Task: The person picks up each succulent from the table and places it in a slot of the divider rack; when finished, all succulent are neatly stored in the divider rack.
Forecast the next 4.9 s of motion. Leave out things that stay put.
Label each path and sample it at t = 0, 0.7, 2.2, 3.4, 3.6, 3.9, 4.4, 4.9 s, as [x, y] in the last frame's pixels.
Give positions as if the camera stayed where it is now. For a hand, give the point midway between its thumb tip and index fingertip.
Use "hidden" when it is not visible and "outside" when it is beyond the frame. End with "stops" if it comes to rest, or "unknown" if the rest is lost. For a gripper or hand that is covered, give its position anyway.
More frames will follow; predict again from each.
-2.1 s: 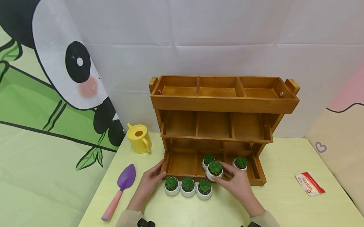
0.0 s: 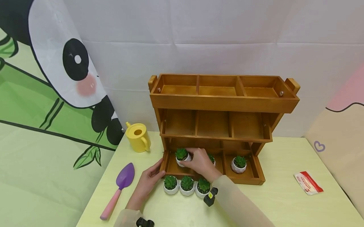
right hand: [177, 156] [174, 159] [175, 161] [178, 160] [179, 161] [182, 163] [188, 166] [195, 171]

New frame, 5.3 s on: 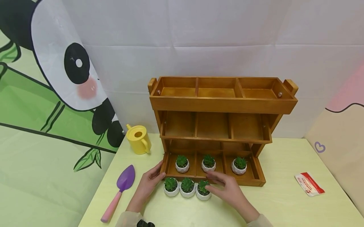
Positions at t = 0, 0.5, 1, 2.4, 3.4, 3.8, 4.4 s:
small succulent in white pot: [204, 190] [204, 190] [204, 190] [203, 191] [204, 191] [206, 188] [214, 179]
right hand: [201, 179] [204, 185] [203, 189] [197, 189] [197, 189] [200, 186] [207, 177]

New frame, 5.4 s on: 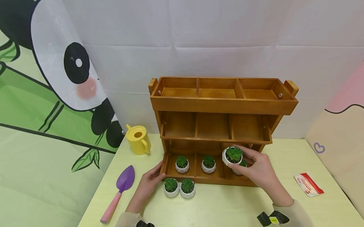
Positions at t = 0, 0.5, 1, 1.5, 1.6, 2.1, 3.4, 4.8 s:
small succulent in white pot: [233, 156] [243, 146] [251, 130] [252, 129] [252, 129] [249, 128] [252, 130] [252, 132]
right hand: [226, 156] [236, 145] [245, 131] [246, 129] [245, 129] [242, 128] [244, 130] [256, 141]

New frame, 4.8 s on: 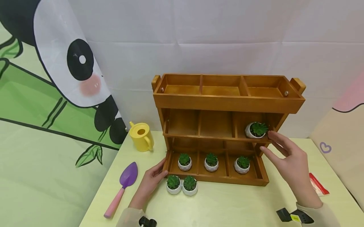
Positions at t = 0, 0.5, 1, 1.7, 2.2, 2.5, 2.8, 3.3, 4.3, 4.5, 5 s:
right hand: [260, 140] [249, 153] [232, 166] [207, 182] [194, 186] [191, 187] [189, 186] [184, 186] [181, 186] stops

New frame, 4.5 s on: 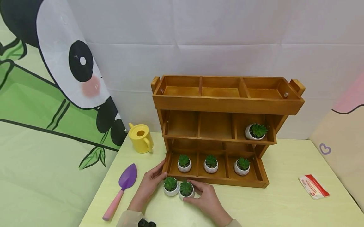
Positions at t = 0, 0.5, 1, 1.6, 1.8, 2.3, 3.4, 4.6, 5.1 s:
small succulent in white pot: [186, 190] [186, 192] [190, 189] [196, 180] [197, 176] [202, 164] [212, 132] [212, 125] [213, 125]
right hand: [180, 188] [180, 189] [183, 187] [189, 177] [191, 174] [196, 163] [207, 132] [206, 126] [206, 125]

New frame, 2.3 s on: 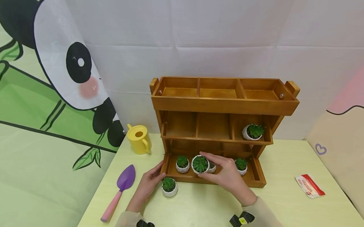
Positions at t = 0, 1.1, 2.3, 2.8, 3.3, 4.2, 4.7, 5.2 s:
small succulent in white pot: [200, 165] [210, 133] [210, 126] [211, 126] [214, 128] stops
right hand: [194, 163] [205, 133] [204, 126] [204, 126] [208, 128] [208, 130] [208, 131] [212, 134]

